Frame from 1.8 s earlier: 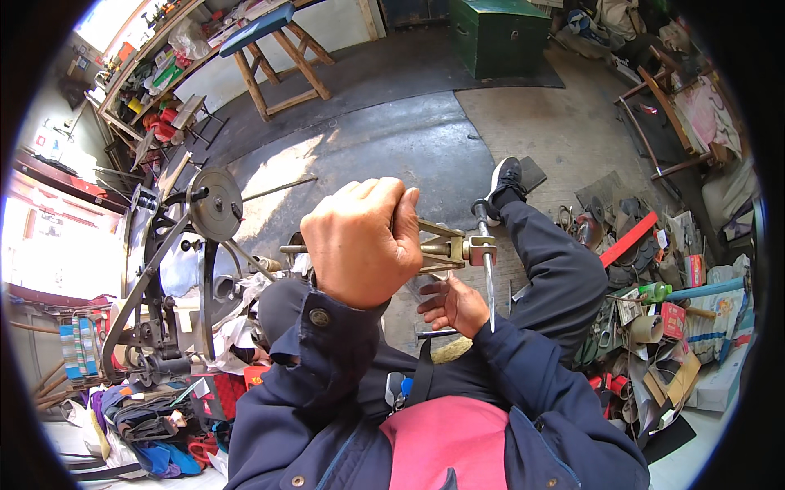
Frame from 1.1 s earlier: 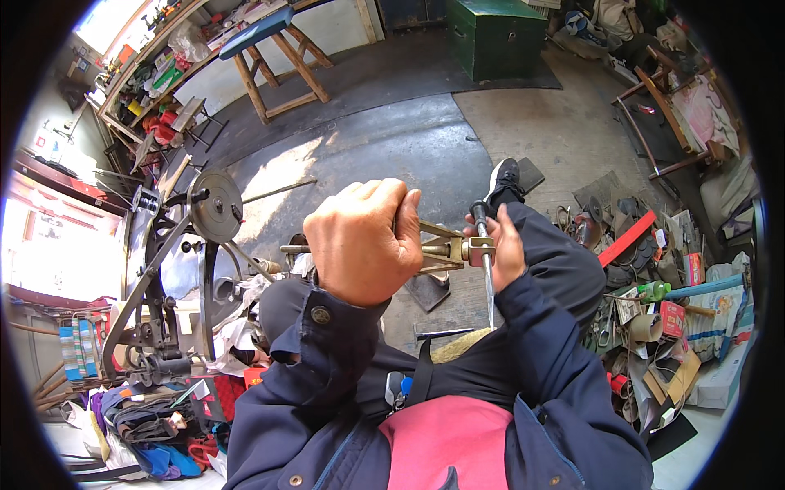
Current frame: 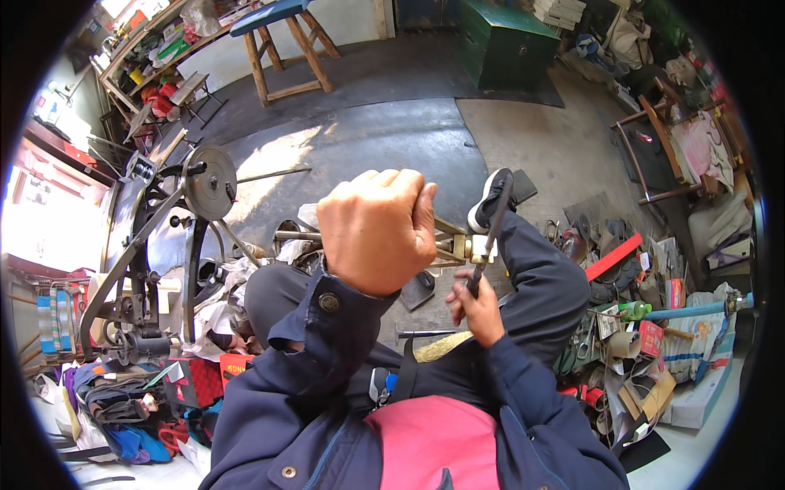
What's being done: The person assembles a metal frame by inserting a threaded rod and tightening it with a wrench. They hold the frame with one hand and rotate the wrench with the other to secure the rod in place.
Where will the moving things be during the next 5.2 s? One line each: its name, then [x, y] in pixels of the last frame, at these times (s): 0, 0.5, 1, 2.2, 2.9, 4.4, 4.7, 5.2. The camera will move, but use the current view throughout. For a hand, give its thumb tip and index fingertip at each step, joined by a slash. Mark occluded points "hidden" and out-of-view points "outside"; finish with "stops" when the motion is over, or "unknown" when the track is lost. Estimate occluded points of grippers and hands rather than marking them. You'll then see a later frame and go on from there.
brass-colored scissor jack frame with threaded rod: [442, 243] [454, 248] [456, 242] [350, 244] [345, 245] [341, 242] [355, 244] [361, 237]
black-handled scissors: [488, 245] [481, 235] [474, 265] [464, 223] [474, 250] [473, 265] [488, 257] [402, 295]
left hand: [429, 189]/[411, 203] [441, 190]/[423, 199] [442, 188]/[425, 198] [444, 189]/[428, 198] [437, 190]/[422, 200] [439, 192]/[423, 199] [455, 202]/[441, 206] [459, 191]/[445, 197]
right hand: [456, 285]/[457, 276] [523, 144]/[491, 134] [477, 333]/[474, 312] [530, 120]/[493, 130] [468, 313]/[488, 285] [474, 304]/[473, 287] [488, 205]/[476, 189] [534, 255]/[512, 241]

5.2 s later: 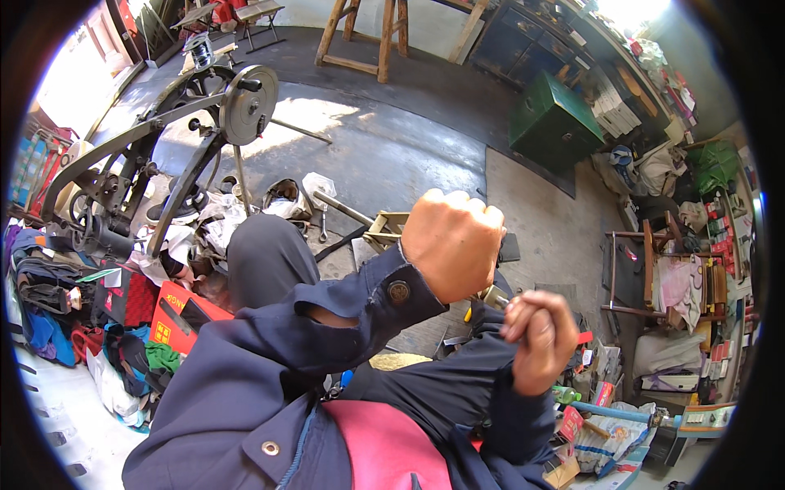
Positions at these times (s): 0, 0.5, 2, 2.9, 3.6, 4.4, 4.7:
black-handled scissors: [508, 304] [490, 300] [498, 316] [518, 284] [496, 296] [517, 296] [497, 315]
right hand: [538, 311]/[524, 293] [450, 329]/[438, 324] [495, 360]/[498, 344] [585, 241]/[557, 213] [445, 330]/[469, 319] [574, 273]/[563, 253] [484, 373]/[494, 352]

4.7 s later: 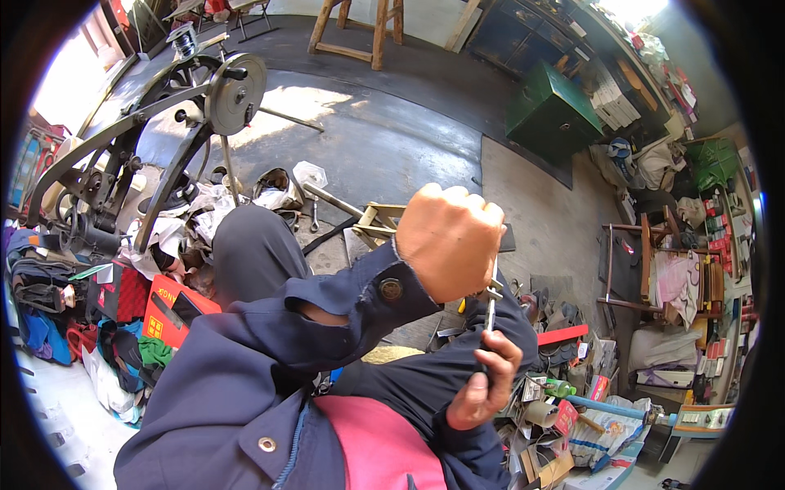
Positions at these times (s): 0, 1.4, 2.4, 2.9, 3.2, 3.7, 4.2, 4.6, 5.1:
brass-colored scissor jack frame with threaded rod: [386, 224] [390, 226] [404, 234] [398, 236] [388, 229] [393, 233] [390, 235] [394, 232] [384, 230]
black-handled scissors: [491, 310] [490, 307] [503, 323] [507, 299] [508, 289] [492, 323] [513, 313] [516, 305] [491, 309]
left hand: [496, 233]/[483, 231] [500, 235]/[487, 233] [499, 272]/[496, 253] [495, 267]/[492, 257] [488, 247]/[482, 237] [499, 245]/[489, 241] [498, 252]/[490, 245] [498, 249]/[488, 246] [493, 249]/[482, 244]
right hand: [476, 371]/[486, 349] [457, 370]/[475, 341] [529, 359]/[521, 344] [457, 298]/[453, 286] [543, 238]/[536, 204] [479, 372]/[495, 345] [486, 249]/[479, 236] [591, 275]/[567, 276] [434, 342]/[437, 329]

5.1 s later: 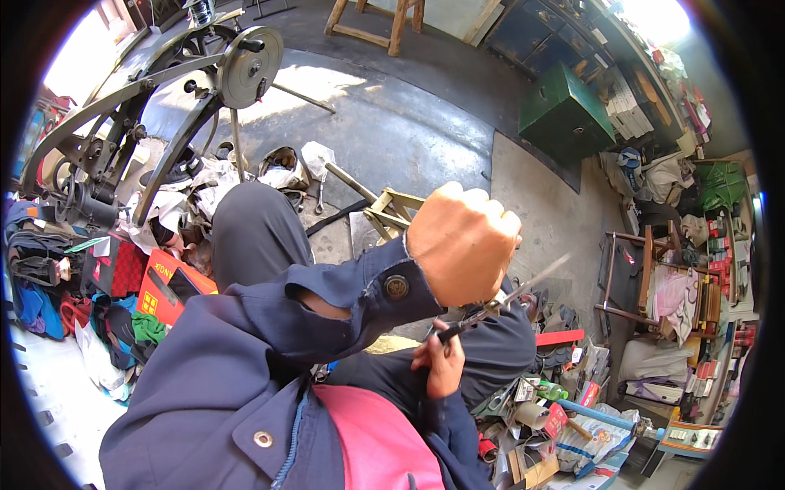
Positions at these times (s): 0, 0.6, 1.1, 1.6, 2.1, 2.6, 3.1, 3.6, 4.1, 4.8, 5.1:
black-handled scissors: [494, 306] [527, 288] [499, 298] [509, 282] [498, 318] [512, 310] [521, 312] [488, 311] [528, 281] [497, 295] [516, 282]
left hand: [508, 246]/[497, 240] [507, 232]/[493, 229] [506, 234]/[493, 231] [505, 235]/[490, 234] [512, 239]/[498, 236] [507, 238]/[495, 234] [508, 239]/[495, 236] [508, 244]/[496, 240] [502, 230]/[489, 227] [504, 235]/[490, 232] [505, 240]/[492, 235]
right hand: [435, 335]/[438, 322] [592, 294]/[578, 262] [445, 348]/[465, 329] [555, 228]/[543, 202] [477, 367]/[499, 338] [493, 243]/[491, 228] [565, 323]/[544, 312] [441, 319]/[444, 305] [588, 272]/[580, 238] [467, 292]/[456, 291] [556, 235]/[546, 209]

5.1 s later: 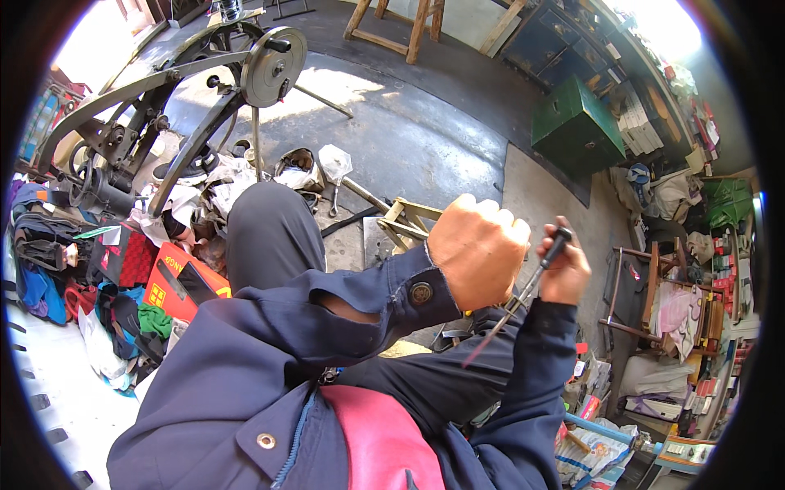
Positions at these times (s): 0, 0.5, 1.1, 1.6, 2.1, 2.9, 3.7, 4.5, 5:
black-handled scissors: [525, 293] [508, 318] [515, 292] [541, 303] [504, 317] [527, 321] [508, 298] [497, 315] [502, 317]
right hand: [566, 248]/[557, 223] [469, 374]/[486, 352] [490, 287]/[477, 280] [609, 275]/[596, 260] [447, 352]/[459, 334] [573, 334]/[556, 333] [536, 250]/[518, 242] [456, 346]/[438, 341] [471, 341]/[437, 341]

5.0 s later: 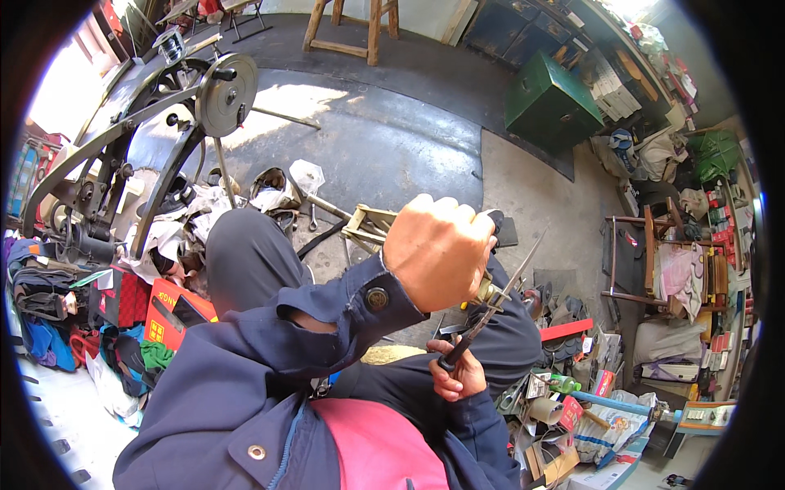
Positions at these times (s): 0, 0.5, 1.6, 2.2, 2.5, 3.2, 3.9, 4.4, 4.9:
black-handled scissors: [493, 309] [502, 286] [503, 289] [488, 314] [490, 300] [498, 310] [500, 288] [491, 302] [487, 299]
left hand: [486, 242]/[475, 239] [484, 242]/[472, 242] [485, 247]/[472, 245] [482, 240]/[468, 237] [479, 243]/[467, 239] [476, 236]/[466, 232] [478, 242]/[466, 240] [472, 229]/[456, 232] [470, 233]/[455, 234]
right hand: [464, 337]/[429, 341] [538, 213]/[525, 208] [511, 240]/[508, 222] [466, 363]/[467, 351] [470, 309]/[455, 308] [498, 372]/[507, 343] [546, 233]/[530, 219] [459, 378]/[480, 355] [486, 283]/[464, 277]

